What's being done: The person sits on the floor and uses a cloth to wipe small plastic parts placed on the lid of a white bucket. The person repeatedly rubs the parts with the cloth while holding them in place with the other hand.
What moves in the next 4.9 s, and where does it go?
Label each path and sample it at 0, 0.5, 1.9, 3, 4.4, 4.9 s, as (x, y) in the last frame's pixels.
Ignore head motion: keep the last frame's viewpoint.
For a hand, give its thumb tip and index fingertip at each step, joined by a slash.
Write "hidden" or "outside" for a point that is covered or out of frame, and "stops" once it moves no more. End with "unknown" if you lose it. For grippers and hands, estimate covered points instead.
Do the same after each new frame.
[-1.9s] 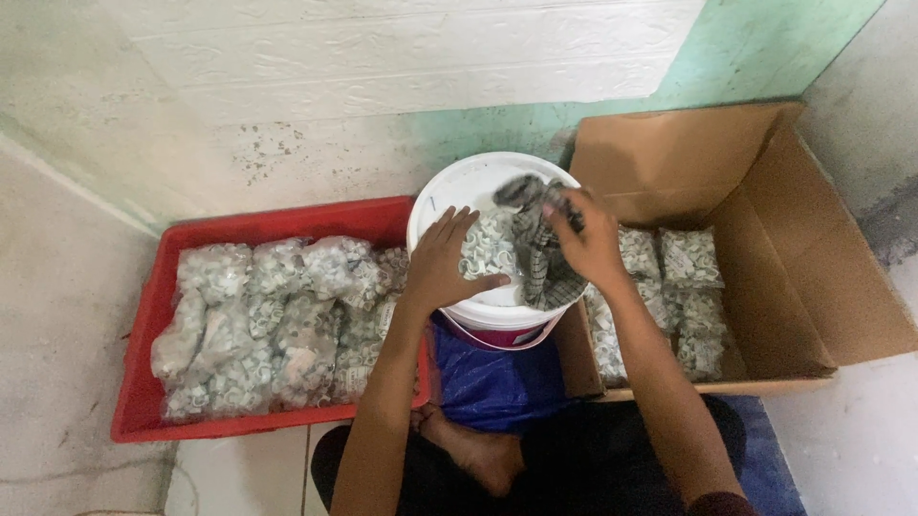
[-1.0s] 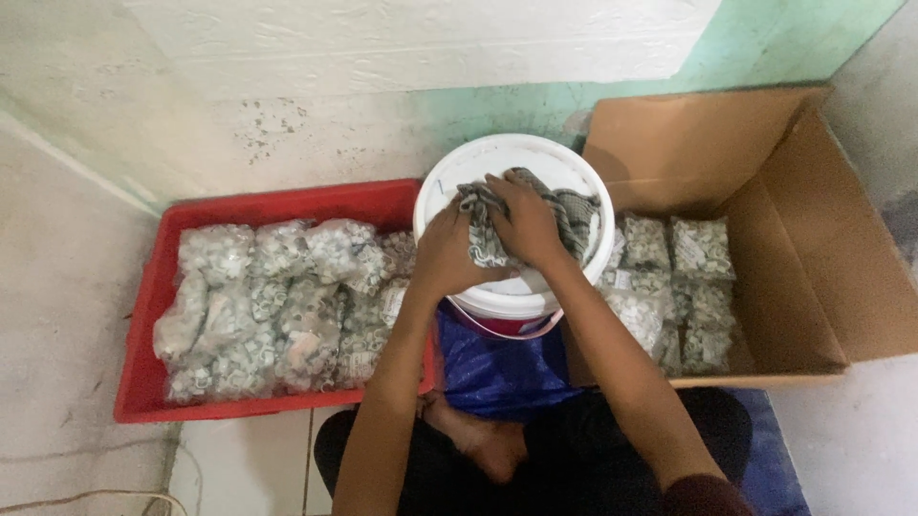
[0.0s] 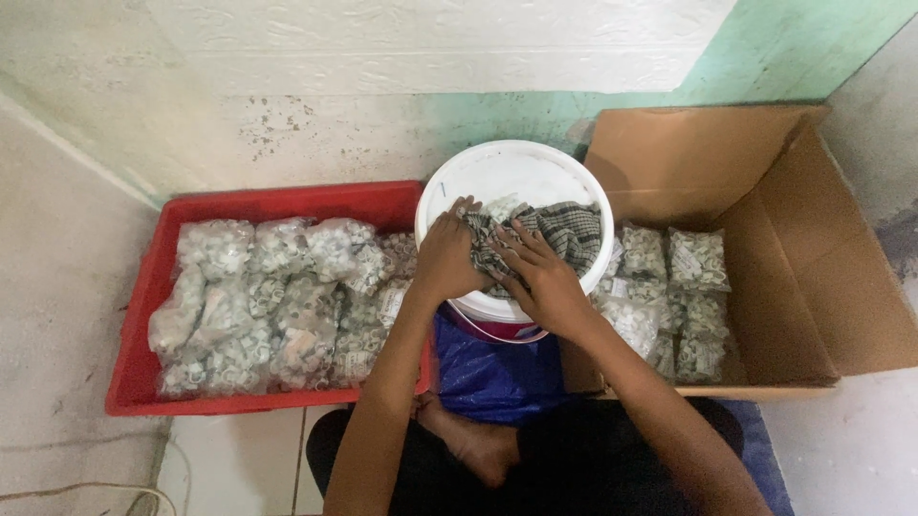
grey checked cloth: (536, 241) (542, 228) (524, 238) (528, 252) (512, 226) (557, 263)
clear bag of small white plastic parts: (498, 222) (484, 244) (481, 246) (506, 227) (483, 254) (495, 239)
left hand: (504, 277)/(475, 226) (506, 273)/(479, 204) (501, 265)/(483, 212) (493, 263)/(479, 210) (515, 277)/(480, 206) (499, 270)/(490, 214)
right hand: (498, 273)/(487, 245) (490, 216)/(493, 197) (498, 208)/(502, 188) (516, 283)/(498, 248) (491, 217)/(494, 201) (578, 261)/(573, 241)

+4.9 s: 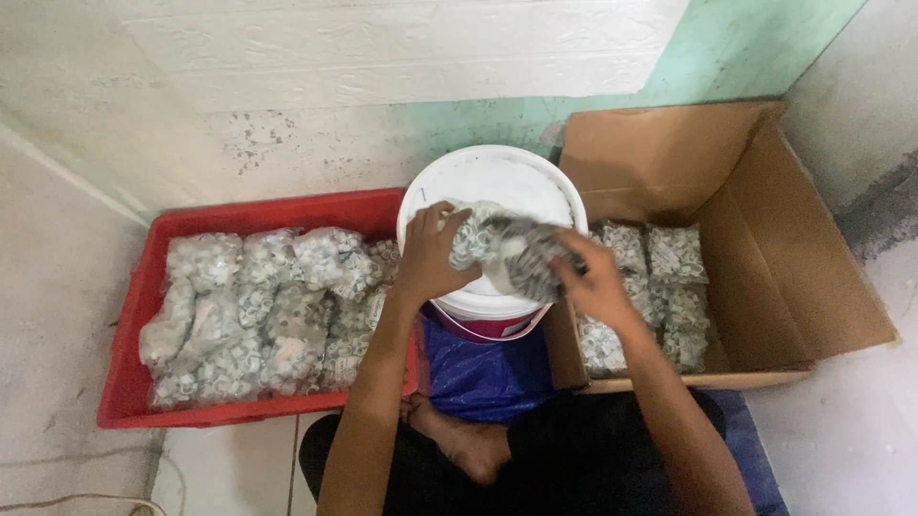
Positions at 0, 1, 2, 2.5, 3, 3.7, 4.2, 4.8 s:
grey checked cloth: (534, 258) (500, 240) (530, 225) (499, 227) (503, 242) (503, 215) (519, 205) (508, 210)
left hand: (479, 267)/(469, 213) (461, 267)/(463, 212) (468, 266)/(478, 216) (488, 274)/(465, 206) (471, 271)/(459, 201) (485, 270)/(458, 199) (501, 263)/(477, 196) (497, 253)/(470, 203)
right hand: (553, 255)/(548, 236) (488, 263)/(486, 243) (546, 233)/(538, 207) (468, 252)/(468, 210) (486, 268)/(473, 248) (487, 214)/(494, 207) (511, 196)/(524, 189) (485, 205)/(485, 186)

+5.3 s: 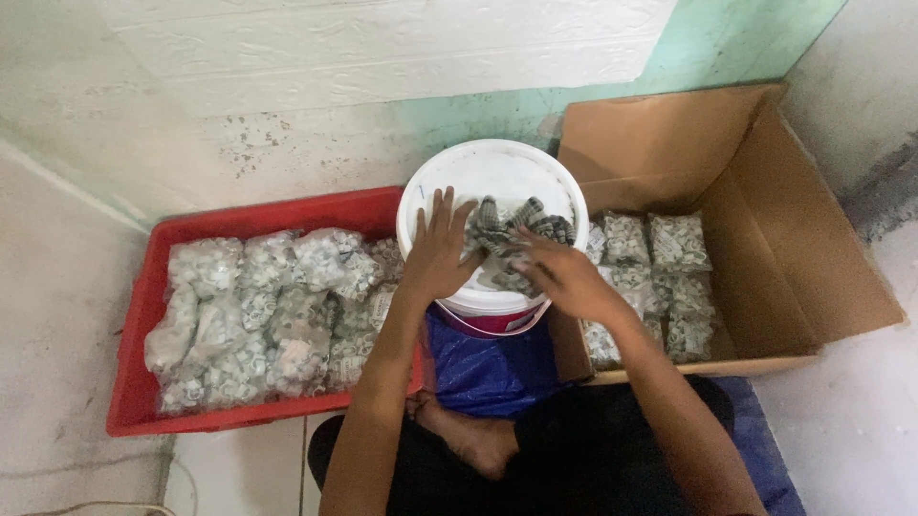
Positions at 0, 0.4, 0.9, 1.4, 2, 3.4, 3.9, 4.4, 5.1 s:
grey checked cloth: (514, 241) (571, 217) (510, 199) (513, 230) (511, 232) (511, 232) (511, 231) (515, 248) (503, 240)
clear bag of small white plastic parts: (485, 244) (491, 221) (488, 241) hidden hidden hidden hidden (484, 243) (489, 242)
left hand: (485, 248)/(475, 199) (513, 254)/(477, 209) (512, 261)/(481, 198) (490, 267)/(473, 198) (490, 269)/(477, 199) (491, 284)/(473, 217) (490, 279)/(475, 203) (472, 272)/(481, 198) (474, 286)/(475, 200)
right hand: (515, 264)/(512, 259) (599, 209)/(581, 196) (491, 183)/(493, 174) (505, 253)/(488, 217) (505, 256)/(488, 226) (496, 242)/(498, 230) (488, 214)/(493, 209) (510, 240)/(520, 227) (493, 252)/(484, 223)

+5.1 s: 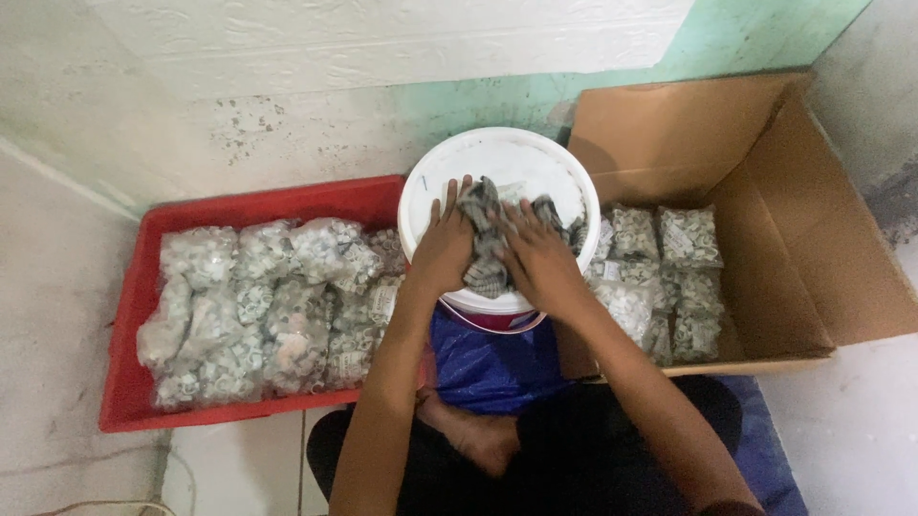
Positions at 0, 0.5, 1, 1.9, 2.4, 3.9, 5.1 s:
grey checked cloth: (508, 234) (495, 171) (525, 168) (525, 168) (507, 174) (519, 204) (528, 247)
left hand: (476, 278)/(478, 189) (519, 264)/(482, 198) (501, 243)/(484, 190) (488, 280)/(491, 209) (512, 271)/(486, 199) (506, 272)/(481, 196) (497, 267)/(476, 204)
right hand: (497, 245)/(489, 215) (512, 138)/(519, 117) (487, 230)/(487, 188) (490, 272)/(492, 215) (513, 186)/(512, 164) (492, 184)/(491, 174) (492, 232)/(484, 213)

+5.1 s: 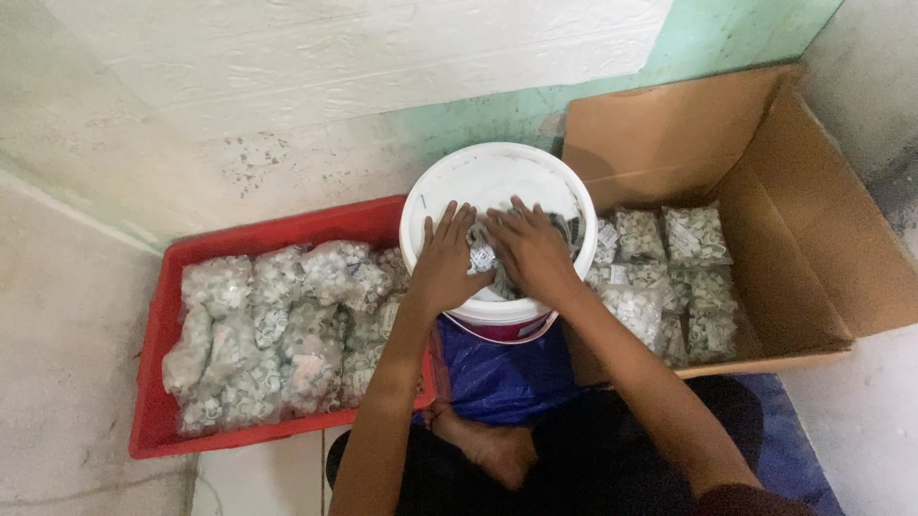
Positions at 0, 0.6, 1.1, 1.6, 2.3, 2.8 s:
grey checked cloth: (525, 251) (549, 259) (504, 235) (497, 236) (503, 246) (526, 264)
clear bag of small white plastic parts: (482, 254) (482, 227) (475, 232) hidden hidden (488, 253)
left hand: (498, 272)/(475, 213) (474, 260)/(459, 206) (505, 274)/(466, 205) (491, 280)/(471, 213) (486, 283)/(468, 210) (470, 272)/(484, 228)
right hand: (490, 239)/(481, 221) (518, 266)/(514, 259) (465, 204)/(474, 179) (467, 213)/(457, 189) (484, 232)/(465, 209) (514, 256)/(517, 241)

